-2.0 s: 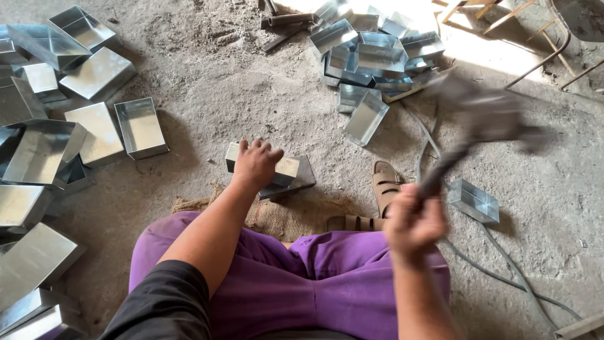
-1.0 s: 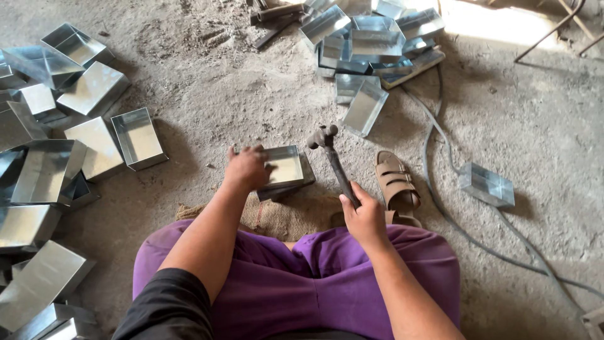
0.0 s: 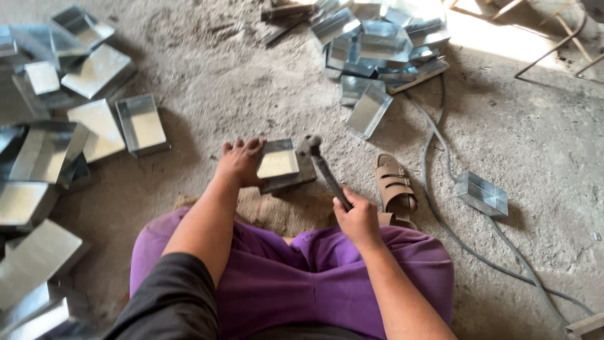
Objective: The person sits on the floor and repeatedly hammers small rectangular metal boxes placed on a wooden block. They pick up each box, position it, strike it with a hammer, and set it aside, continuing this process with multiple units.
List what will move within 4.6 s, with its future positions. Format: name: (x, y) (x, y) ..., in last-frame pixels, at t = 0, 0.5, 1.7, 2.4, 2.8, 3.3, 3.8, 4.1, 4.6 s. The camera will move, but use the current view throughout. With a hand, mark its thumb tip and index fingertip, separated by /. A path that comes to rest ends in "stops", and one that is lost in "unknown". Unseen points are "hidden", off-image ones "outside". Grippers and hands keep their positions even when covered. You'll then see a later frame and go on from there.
ball-peen hammer: (321, 167) (318, 178) (321, 181) (317, 174) (435, 126) (316, 136) (346, 147) (337, 165) (333, 158)
rectangular metal box: (269, 161) (264, 158) (267, 143) (285, 145) (290, 157) (286, 158) (265, 166) (266, 169) (268, 149)
left hand: (265, 188)/(264, 138) (262, 188)/(259, 137) (264, 173)/(262, 119) (284, 179)/(260, 117) (287, 187)/(271, 134) (289, 189)/(269, 136) (272, 195)/(265, 143) (288, 172)/(272, 146) (245, 161)/(242, 138)
right hand: (336, 198)/(340, 186) (333, 203)/(335, 191) (325, 209)/(328, 206) (326, 204)/(327, 196) (403, 183)/(416, 166) (345, 177)/(347, 152) (350, 189)/(358, 172) (340, 198)/(340, 184) (344, 196)/(350, 177)

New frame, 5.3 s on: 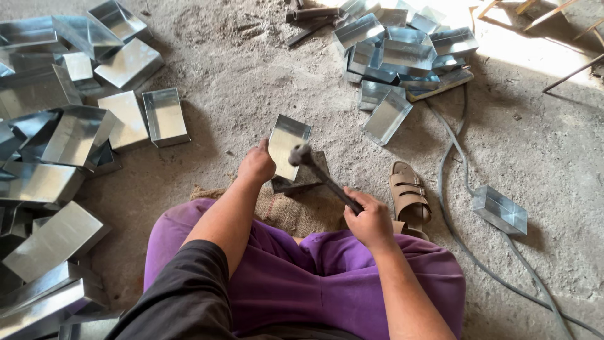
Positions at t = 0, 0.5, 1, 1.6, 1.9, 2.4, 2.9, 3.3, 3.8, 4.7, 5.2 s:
ball-peen hammer: (319, 175) (341, 182) (332, 178) (326, 186) (339, 173) (337, 163) (337, 178) (363, 159) (381, 144) (570, 142) (357, 121)
rectangular metal box: (288, 147) (284, 150) (423, 58) hidden hidden hidden hidden hidden hidden hidden hidden
rectangular metal box: hidden hidden hidden hidden hidden (133, 304) (123, 242) (289, 149) (284, 159) (318, 158) (316, 156)
left hand: (263, 158)/(264, 141) (261, 158)/(264, 146) (381, 70)/(385, 82) (203, 190)/(197, 174) (146, 243)/(139, 240) (165, 314)/(168, 284) (117, 214)/(127, 199) (255, 142)/(263, 123) (294, 163)/(304, 143) (299, 150)/(301, 133) (299, 145)/(301, 136)
right hand: (347, 206)/(344, 191) (347, 211)/(350, 198) (344, 208)/(344, 198) (337, 214)/(340, 200) (346, 204)/(351, 186) (344, 196)/(348, 183) (343, 202)/(348, 208) (358, 190)/(363, 190) (375, 180)/(380, 170) (456, 181)/(476, 157) (355, 166)/(357, 154)

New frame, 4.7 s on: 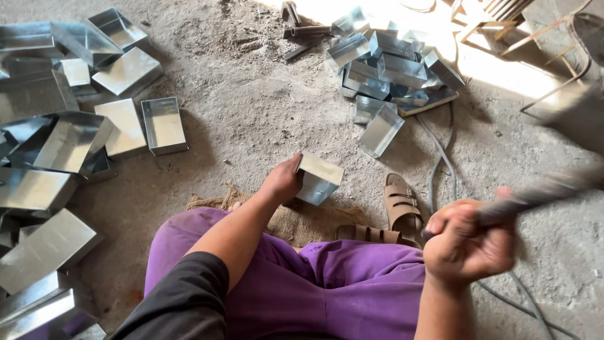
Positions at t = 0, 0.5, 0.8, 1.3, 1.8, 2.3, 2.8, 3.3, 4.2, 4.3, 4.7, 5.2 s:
ball-peen hammer: (562, 184) (360, 149) (433, 165) (350, 178) (345, 184) (331, 203) (490, 223) (349, 187) (347, 188) (346, 189) (359, 180) (336, 188)
rectangular metal box: (317, 179) (315, 178) (281, 172) (278, 175) (286, 180) (289, 179) (268, 191) (275, 186) (285, 182) (286, 186) (277, 180) (279, 177)
left hand: (298, 171)/(301, 155) (299, 167)/(301, 158) (294, 181)/(301, 165) (287, 183)/(298, 170) (292, 172)/(291, 159) (286, 209)/(290, 156) (276, 180)/(253, 164) (282, 196)/(267, 155) (265, 180)/(270, 155) (266, 182)/(272, 167) (280, 172)/(282, 162) (287, 174)/(292, 167)
right hand: (457, 213)/(475, 191) (358, 192)/(359, 180) (403, 201)/(409, 188) (350, 207)/(356, 191) (349, 210)/(357, 195) (346, 219)/(348, 204) (399, 214)/(412, 198) (346, 209)/(350, 199) (345, 212)/(351, 201) (345, 213)/(351, 202) (352, 205)/(360, 195) (344, 208)/(350, 196)

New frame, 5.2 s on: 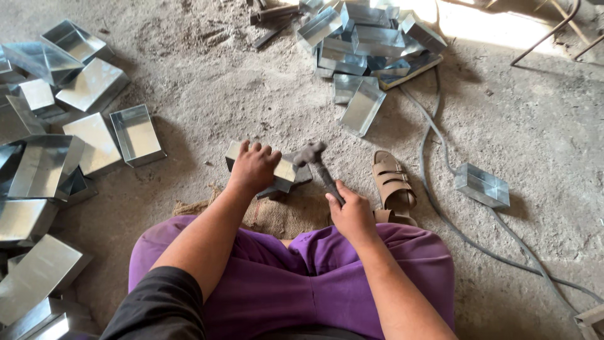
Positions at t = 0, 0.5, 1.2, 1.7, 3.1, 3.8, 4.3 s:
ball-peen hammer: (320, 171) (537, 166) (423, 126) (336, 156) (313, 179) (381, 155) (319, 166)
rectangular metal box: (263, 167) (294, 168) (261, 166) (261, 163) (265, 167) (257, 179) (256, 176)
left hand: (271, 164)/(275, 155) (277, 160)/(279, 147) (275, 166)/(282, 150) (268, 160)/(279, 152) (262, 199)/(263, 143) (259, 175)/(244, 158) (259, 172)/(243, 157)
right hand: (331, 191)/(336, 177) (463, 185)/(479, 161) (392, 167)/(395, 153) (337, 184)/(341, 174) (324, 196)/(327, 184) (371, 188)/(370, 183) (325, 190)/(330, 178)

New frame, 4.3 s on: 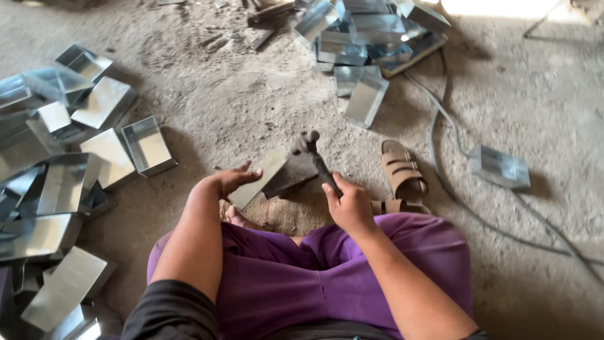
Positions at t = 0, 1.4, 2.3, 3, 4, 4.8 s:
ball-peen hammer: (317, 162) (341, 107) (357, 151) (424, 142) (350, 167) (324, 167)
rectangular metal box: (260, 178) (293, 166) (264, 158) (259, 185) (280, 169) (264, 181)
left hand: (261, 174)/(247, 161) (277, 160)/(275, 141) (280, 163)/(265, 136) (266, 174)/(241, 160) (264, 181)/(256, 172) (246, 169)/(250, 169)
right hand: (325, 185)/(330, 173) (331, 148)/(330, 136) (356, 179)/(358, 172) (388, 173)/(392, 161) (344, 184)/(343, 188) (329, 189)/(335, 177)

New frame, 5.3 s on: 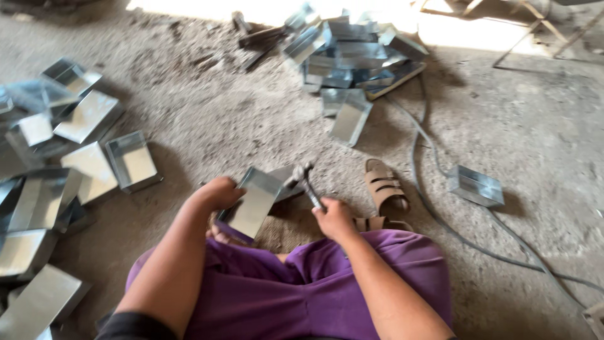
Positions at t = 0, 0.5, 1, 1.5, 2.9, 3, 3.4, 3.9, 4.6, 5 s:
ball-peen hammer: (309, 188) (310, 193) (316, 195) (324, 181) (340, 166) (312, 174) (309, 172) (308, 178) (328, 174) (410, 98)
rectangular metal box: (247, 204) (380, 87) stops
rectangular metal box: (118, 329) (118, 329) (118, 329) (118, 329) (251, 174) (252, 173) (257, 170) (261, 173) (268, 172) (277, 170)
left hand: (246, 190)/(239, 191) (311, 87)/(323, 88) (103, 255)/(90, 249) (138, 284)/(122, 290) (268, 204)/(247, 154) (266, 203)/(247, 153) (264, 203)/(246, 154) (269, 202)/(249, 155) (257, 169)/(256, 157) (272, 172)/(272, 155)
right hand: (314, 208)/(319, 203) (316, 211)/(322, 213) (315, 214)/(320, 205) (323, 200)/(328, 195) (332, 190)/(333, 179) (316, 194)/(317, 184) (316, 193)/(319, 181) (316, 196)/(320, 187) (331, 198)/(338, 179) (355, 153)/(365, 135)

